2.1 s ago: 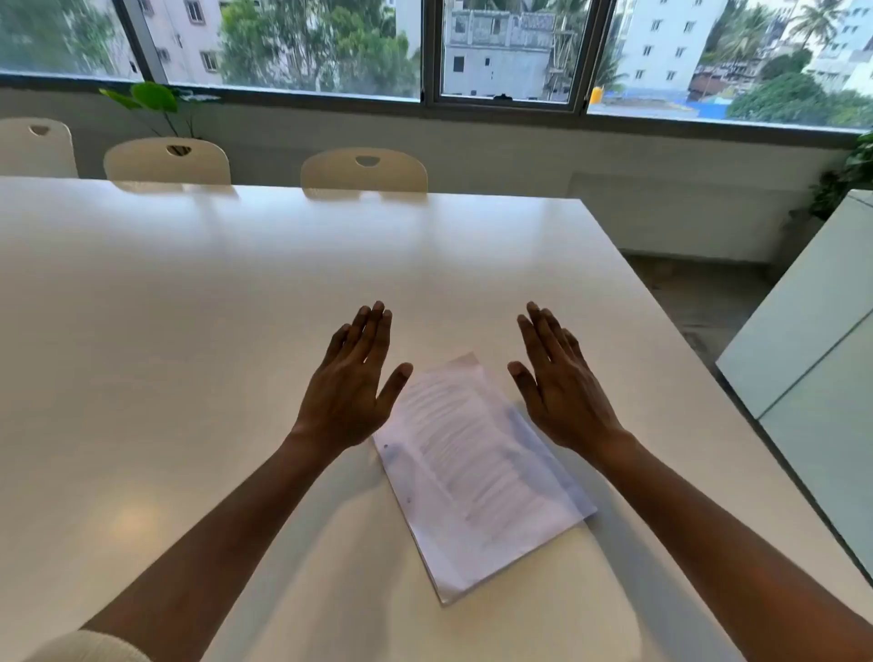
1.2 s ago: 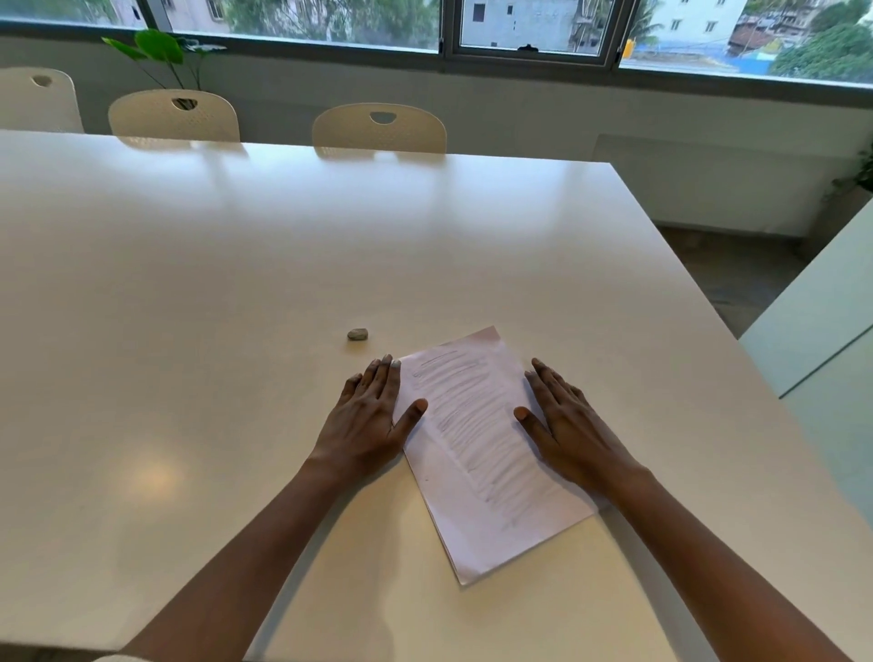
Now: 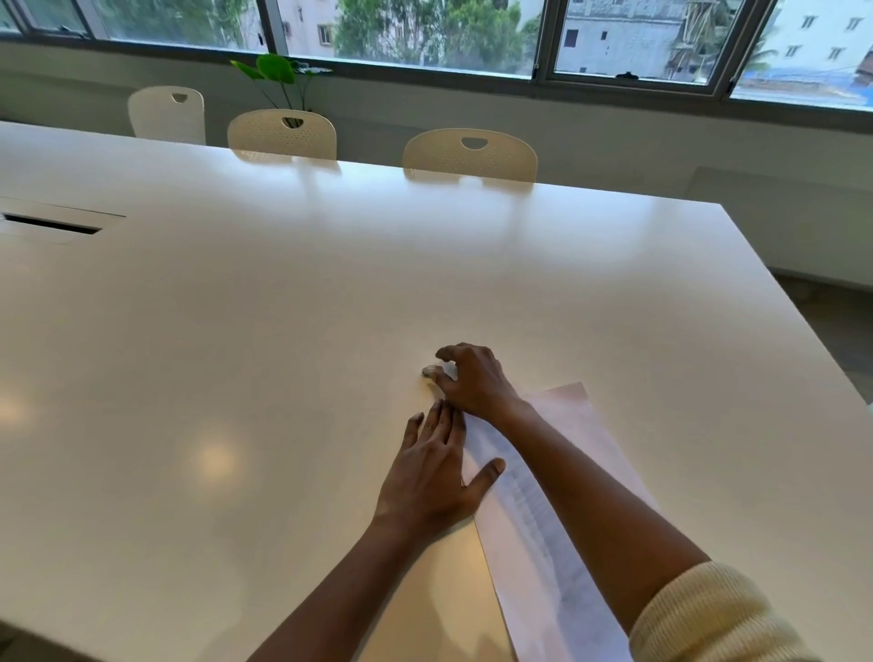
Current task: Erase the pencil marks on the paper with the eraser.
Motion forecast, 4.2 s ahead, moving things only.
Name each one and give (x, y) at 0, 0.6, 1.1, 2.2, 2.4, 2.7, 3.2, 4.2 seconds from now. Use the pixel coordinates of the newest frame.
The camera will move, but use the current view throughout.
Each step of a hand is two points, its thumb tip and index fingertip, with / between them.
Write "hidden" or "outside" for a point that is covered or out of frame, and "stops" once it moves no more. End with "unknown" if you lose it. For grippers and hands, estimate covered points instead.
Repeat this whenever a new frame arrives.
white paper with pencil marks: (559, 525) (559, 525) (559, 525) (559, 525) (561, 529) (551, 528) (537, 525) (541, 524)
small gray eraser: (430, 371) (432, 365) (512, 381) (512, 418) (513, 417) (517, 417) (520, 416) (486, 423)
left hand: (497, 455)/(456, 395) (498, 456)/(456, 396) (500, 460)/(457, 395) (497, 458)/(441, 418) (498, 456)/(448, 409) (498, 446)/(452, 398) (499, 444)/(455, 387) (524, 495)/(477, 391)
right hand: (432, 371)/(437, 356) (431, 362)/(431, 366) (509, 380)/(511, 376) (510, 416)/(508, 407) (509, 416)/(508, 407) (515, 416)/(514, 408) (518, 417)/(520, 406) (493, 422)/(478, 418)

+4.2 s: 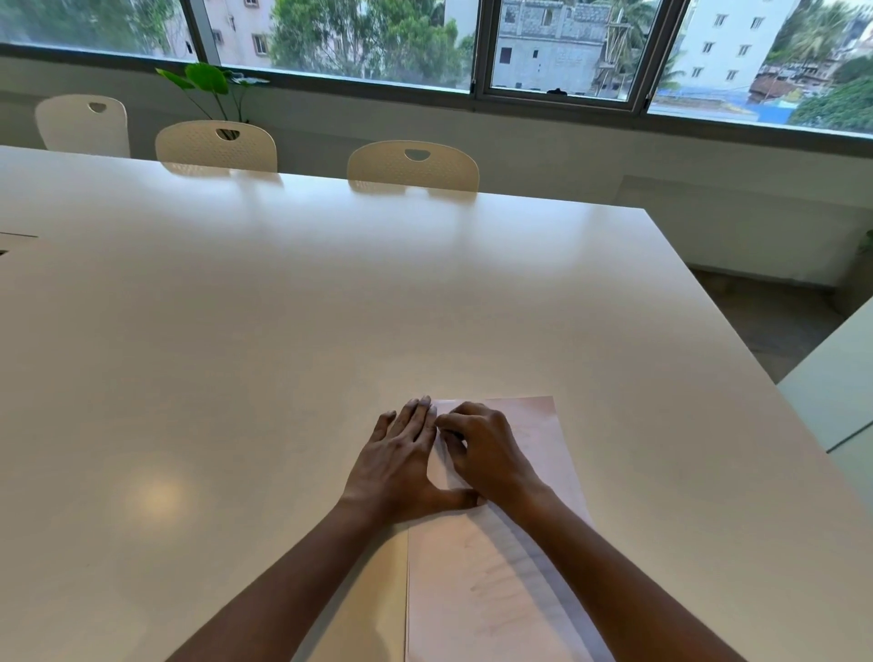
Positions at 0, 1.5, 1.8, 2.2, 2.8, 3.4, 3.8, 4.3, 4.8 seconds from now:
small gray eraser: (442, 427) (459, 406) (486, 397) (491, 398) (445, 435) (487, 404) (486, 403) (478, 411) (446, 431)
right hand: (448, 426)/(433, 423) (467, 408)/(460, 420) (499, 400)/(492, 411) (505, 403)/(492, 406) (451, 439)/(441, 442) (493, 405)/(483, 408) (493, 403)/(483, 407) (485, 414)/(477, 420) (450, 431)/(441, 437)

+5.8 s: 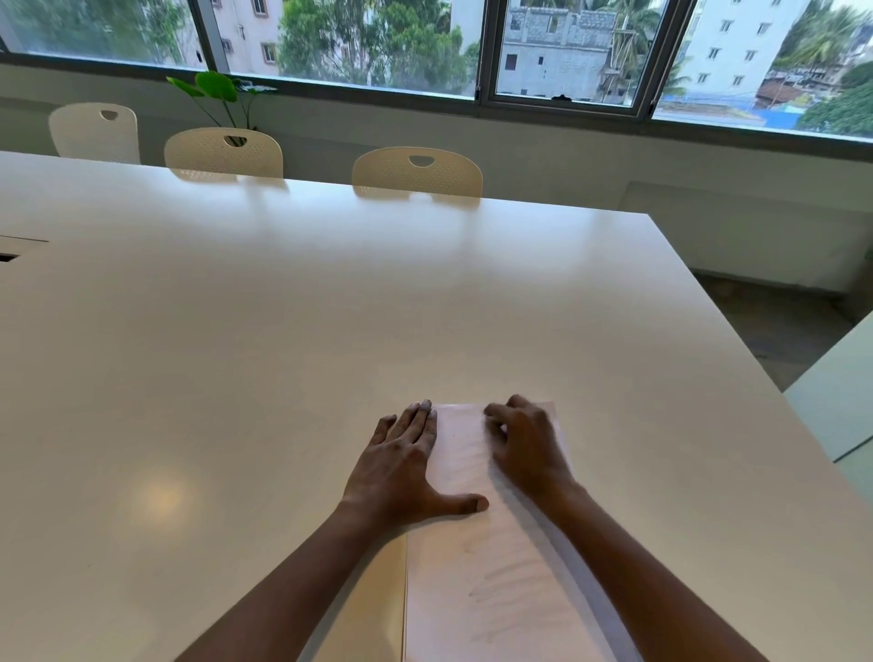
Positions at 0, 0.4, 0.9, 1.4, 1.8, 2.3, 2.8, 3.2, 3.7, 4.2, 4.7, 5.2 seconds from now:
small gray eraser: (490, 418) (493, 413) (451, 439) (458, 438) (468, 442) (487, 414) (455, 431) (488, 423) (459, 453) (503, 420) (509, 411) (468, 450)
right hand: (497, 420)/(487, 423) (499, 415)/(489, 418) (457, 441)/(447, 444) (466, 440)/(455, 442) (474, 444)/(460, 445) (492, 415)/(483, 419) (464, 432)/(453, 436) (497, 427)/(486, 428) (470, 457)/(458, 456) (511, 424)/(498, 425) (517, 413)/(507, 415) (476, 450)/(464, 450)

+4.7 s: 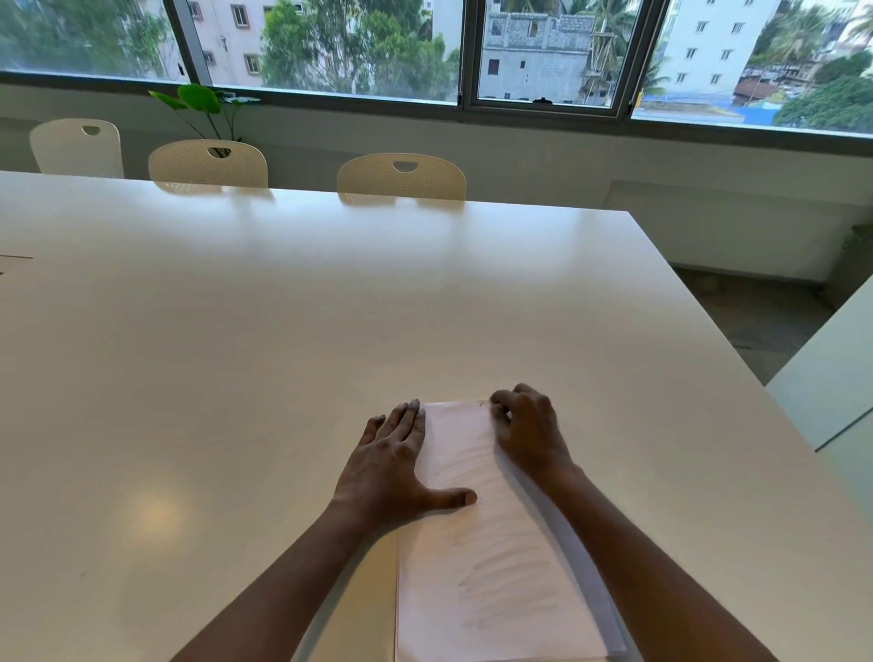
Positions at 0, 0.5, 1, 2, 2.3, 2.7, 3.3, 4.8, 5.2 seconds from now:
small gray eraser: (495, 407) (455, 445) (493, 424) (433, 467) (463, 442) (452, 456) (504, 424) (514, 419) (470, 447)
right hand: (503, 408)/(493, 410) (463, 445)/(452, 445) (499, 426)/(489, 428) (439, 468)/(426, 473) (468, 446)/(456, 442) (459, 458)/(447, 454) (511, 427)/(499, 428) (520, 424)/(510, 427) (474, 446)/(463, 444)

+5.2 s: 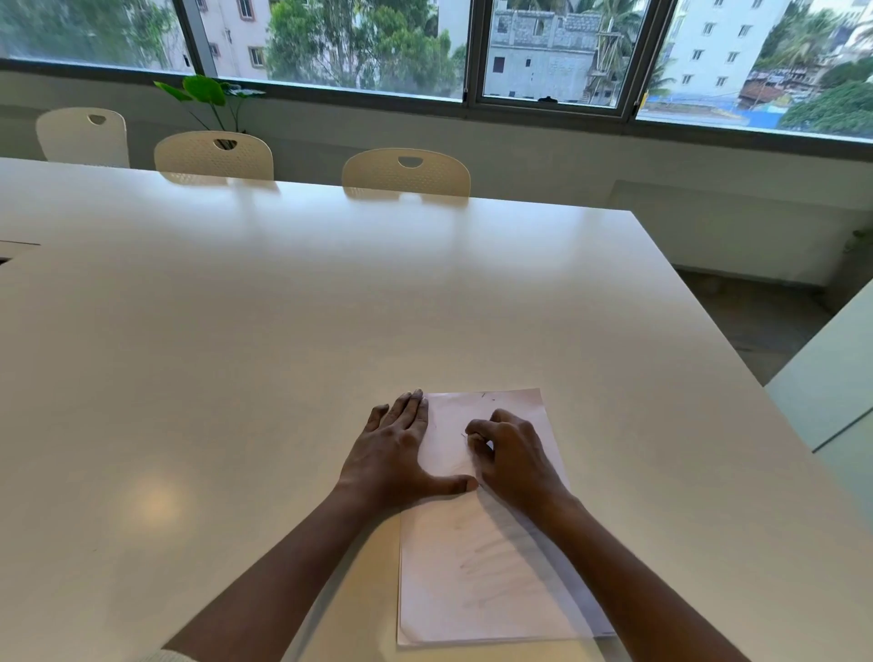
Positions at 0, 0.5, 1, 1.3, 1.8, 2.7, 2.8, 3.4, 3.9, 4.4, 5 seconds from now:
small gray eraser: (472, 437) (473, 437) (438, 470) (449, 468) (458, 460) (509, 418) (479, 442) (481, 431) (512, 413) (498, 430) (518, 423)
left hand: (474, 477)/(421, 390) (474, 502)/(415, 402) (466, 504)/(421, 412) (470, 506)/(420, 411) (475, 510)/(420, 412) stops
right hand: (475, 436)/(465, 434) (477, 437)/(468, 435) (446, 472)/(436, 478) (454, 470)/(443, 474) (464, 464)/(449, 460) (516, 419)/(506, 426) (486, 441)/(472, 444) (489, 433)/(476, 438) (520, 416)/(510, 421) (507, 433)/(494, 432) (524, 427)/(513, 428)

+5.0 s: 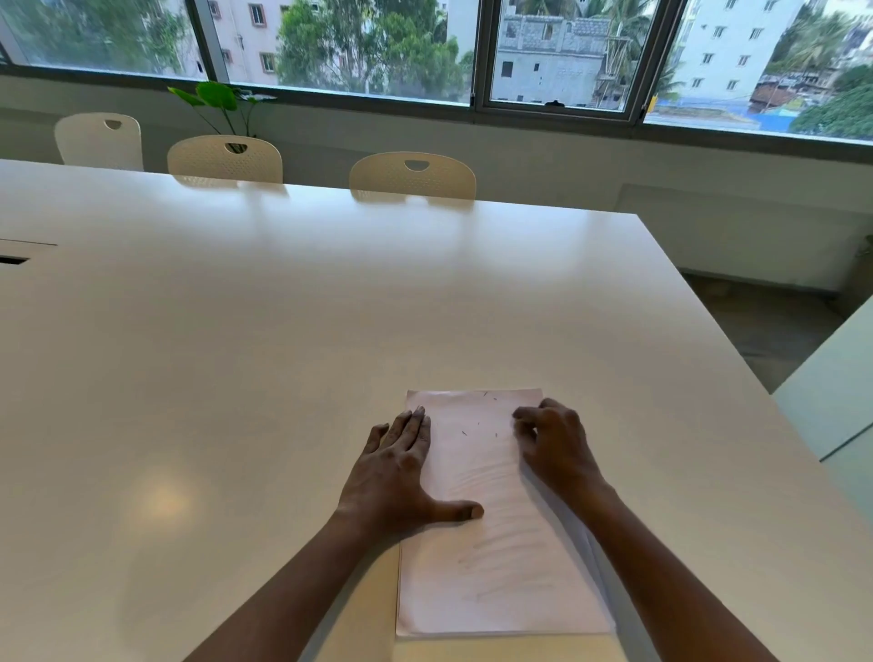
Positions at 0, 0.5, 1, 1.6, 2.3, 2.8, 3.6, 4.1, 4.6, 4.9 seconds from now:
small gray eraser: (518, 422) (492, 442) (460, 452) (453, 447) (476, 450) (452, 471) (487, 445) (485, 452) (444, 492) (477, 467)
left hand: (479, 507)/(421, 408) (478, 506)/(421, 408) (477, 505)/(422, 408) (477, 506)/(422, 408) (477, 505)/(421, 408) (472, 504)/(421, 409) (477, 528)/(420, 422) stops
right hand: (525, 425)/(514, 426) (500, 447)/(488, 448) (468, 452)/(455, 449) (459, 448)/(449, 451) (482, 450)/(474, 458) (459, 472)/(446, 470) (493, 444)/(483, 445) (490, 451)/(479, 452) (449, 494)/(440, 497) (484, 466)/(474, 472)

